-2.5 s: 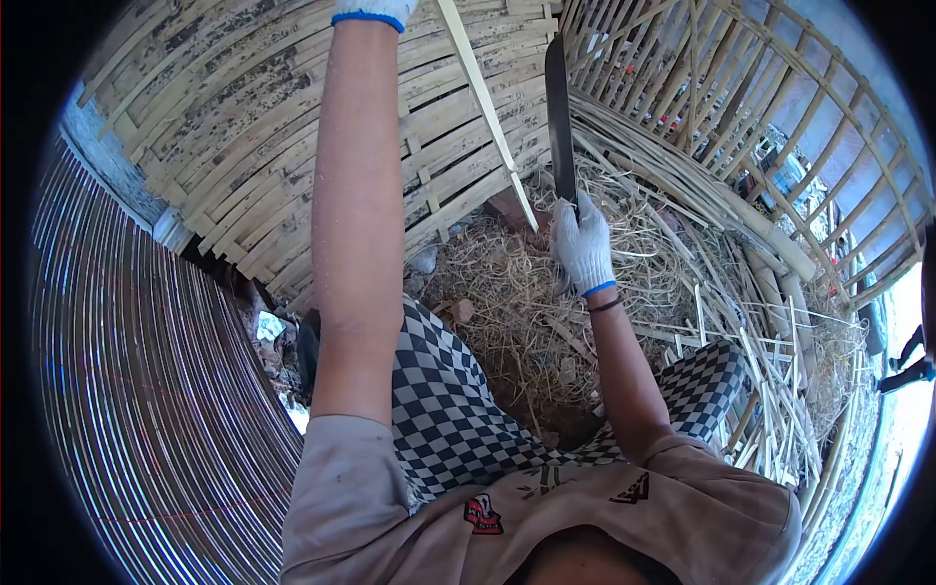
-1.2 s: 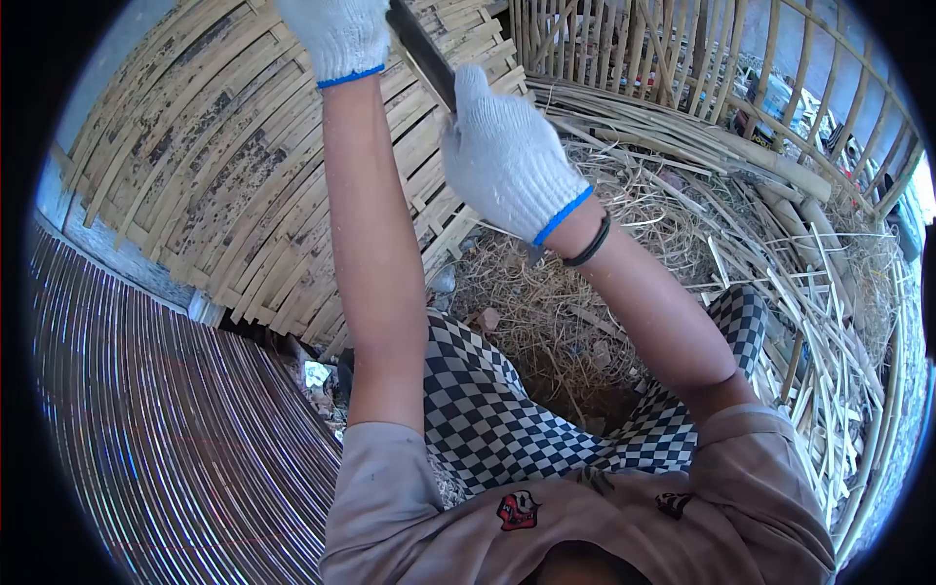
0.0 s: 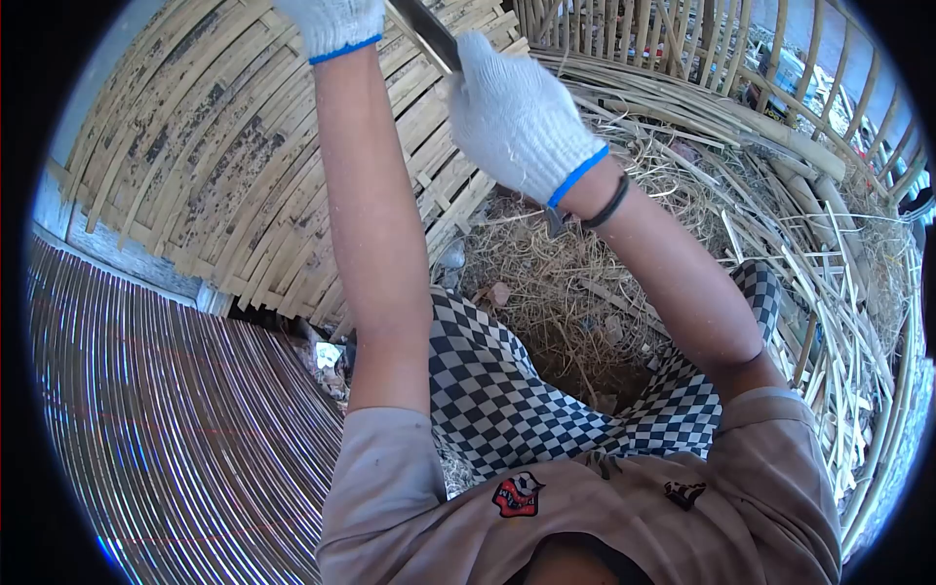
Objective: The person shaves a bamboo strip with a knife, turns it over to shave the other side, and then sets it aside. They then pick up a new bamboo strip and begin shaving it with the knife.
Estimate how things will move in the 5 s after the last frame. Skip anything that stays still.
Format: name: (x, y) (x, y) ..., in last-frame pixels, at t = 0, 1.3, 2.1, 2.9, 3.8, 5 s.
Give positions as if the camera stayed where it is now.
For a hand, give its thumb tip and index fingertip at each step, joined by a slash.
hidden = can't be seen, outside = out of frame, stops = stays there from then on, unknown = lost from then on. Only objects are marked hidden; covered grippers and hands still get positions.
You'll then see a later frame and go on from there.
large dark-bladed knife: (436, 39) hidden (505, 150) (482, 123) (510, 140) (538, 187)
long pale bamboo strip: (421, 47) hidden (464, 85) (451, 72) (438, 74) (423, 108)

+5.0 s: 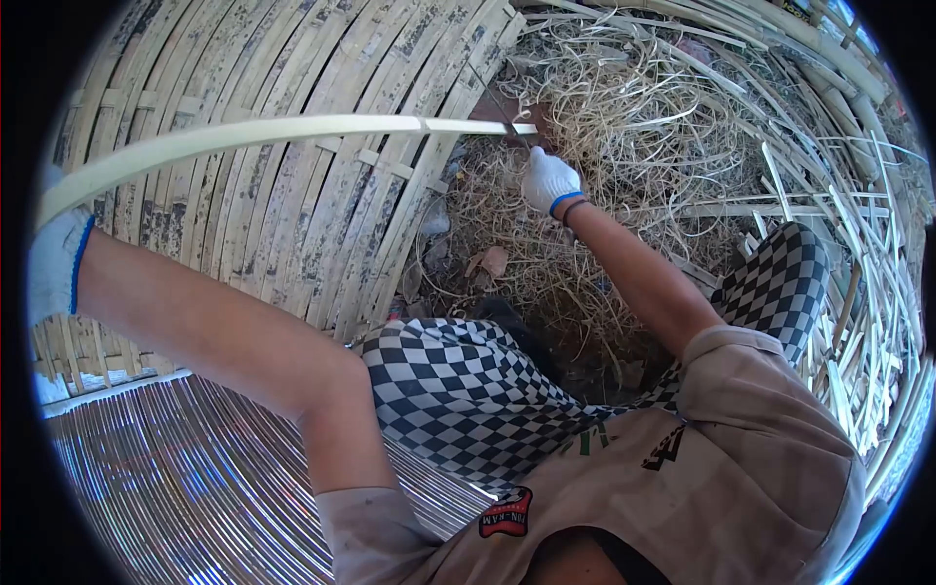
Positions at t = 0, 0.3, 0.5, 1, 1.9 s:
large dark-bladed knife: (512, 129) (520, 136) (525, 134) (549, 149) hidden
long pale bamboo strip: (278, 129) (281, 133) (282, 121) (188, 127) (57, 368)
right hand: (521, 168)/(532, 159) (532, 171)/(541, 164) (542, 169)/(546, 163) (555, 179)/(562, 181) (52, 311)/(67, 208)

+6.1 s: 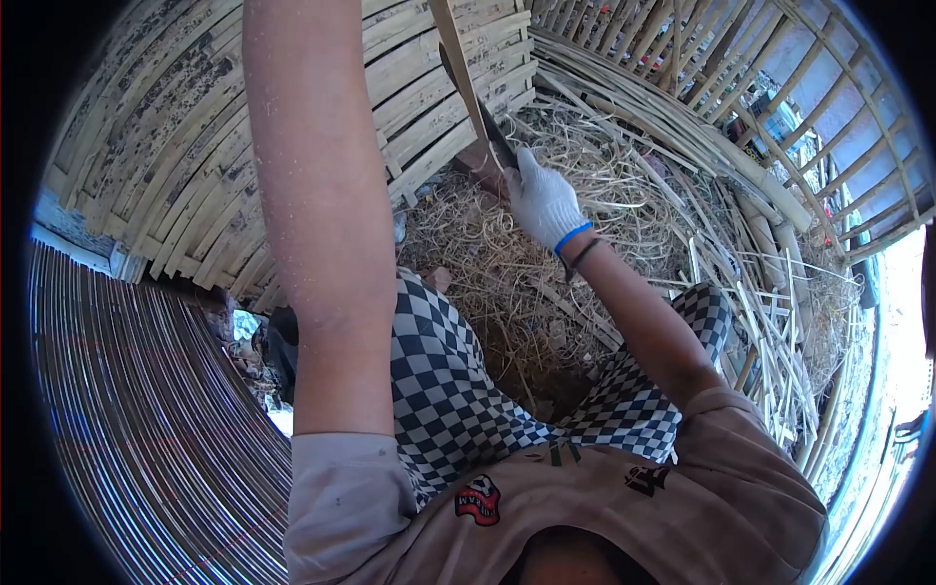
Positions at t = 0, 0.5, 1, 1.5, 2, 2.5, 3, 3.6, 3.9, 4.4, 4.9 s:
large dark-bladed knife: hidden (495, 147) (455, 112) (463, 109) (475, 126) (476, 122) (499, 157) (501, 171) (509, 180) (518, 187) (529, 207)
long pale bamboo strip: hidden (451, 29) (365, 64) (348, 57) (383, 60) (362, 55) (361, 68) (358, 82) (351, 90) (350, 70) (399, 4)

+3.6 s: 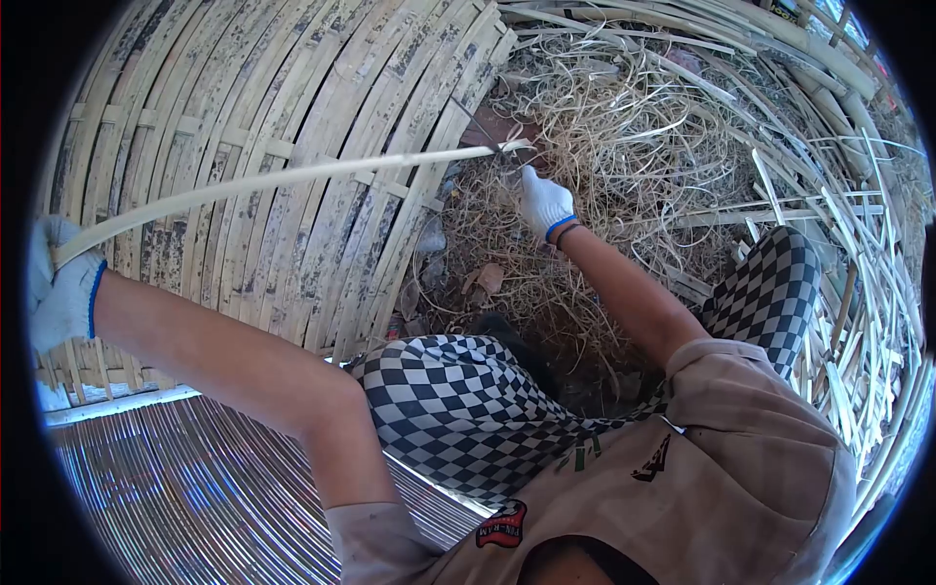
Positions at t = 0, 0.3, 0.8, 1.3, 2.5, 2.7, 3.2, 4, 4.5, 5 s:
large dark-bladed knife: (497, 151) (512, 155) (529, 154) (548, 174) hidden hidden (71, 344) hidden (73, 308) (62, 258)
long pale bamboo strip: (278, 177) (281, 182) (268, 166) (213, 139) hidden hidden hidden (80, 446) (86, 463) (84, 462)
right hand: (520, 190)/(524, 181) (531, 185)/(532, 176) (552, 191)/(556, 187) (548, 208)/(551, 213) (304, 541)/(271, 455) (240, 505)/(217, 418) (232, 479)/(221, 403) (213, 464)/(191, 392) (188, 429)/(199, 346) (158, 353)/(155, 292)

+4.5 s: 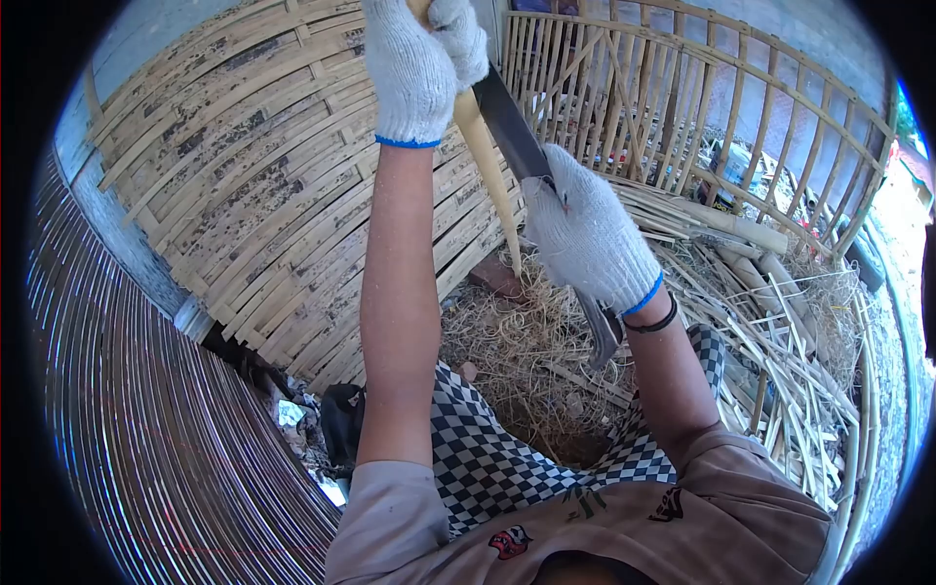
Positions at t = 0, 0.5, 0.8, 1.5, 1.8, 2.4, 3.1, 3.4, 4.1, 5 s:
large dark-bladed knife: (516, 140) (516, 131) (505, 128) (488, 134) (470, 154) (475, 187) (483, 216) (495, 229) (494, 238) (517, 265)
long pale bamboo strip: (480, 143) (493, 144) (484, 142) (465, 137) (446, 141) (422, 149) (401, 184) (384, 193) (380, 215) (381, 212)
left hand: outside/(434, 21) outside/(453, 23) unknown
right hand: (533, 186)/(540, 181) (530, 173)/(541, 167) (519, 170)/(533, 164) (495, 185)/(502, 180) (481, 195)/(491, 192) (485, 234)/(492, 230) (489, 254)/(494, 249) (501, 266)/(506, 264) (501, 272)/(507, 270) (519, 289)/(522, 285)

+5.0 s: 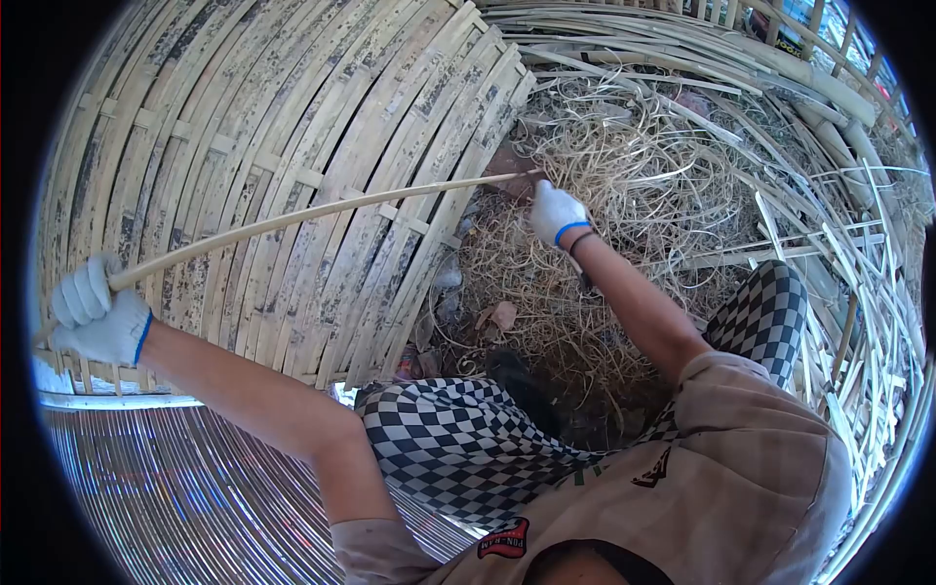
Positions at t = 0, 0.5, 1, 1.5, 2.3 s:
large dark-bladed knife: (528, 173) (251, 229) (442, 169) (507, 164) (483, 167)
long pale bamboo strip: (300, 216) (290, 194) (296, 200) (301, 203) (307, 207)
right hand: (537, 207)/(542, 197) (357, 300)/(352, 274) (478, 216)/(484, 206) (526, 209)/(532, 200) (520, 212)/(526, 203)

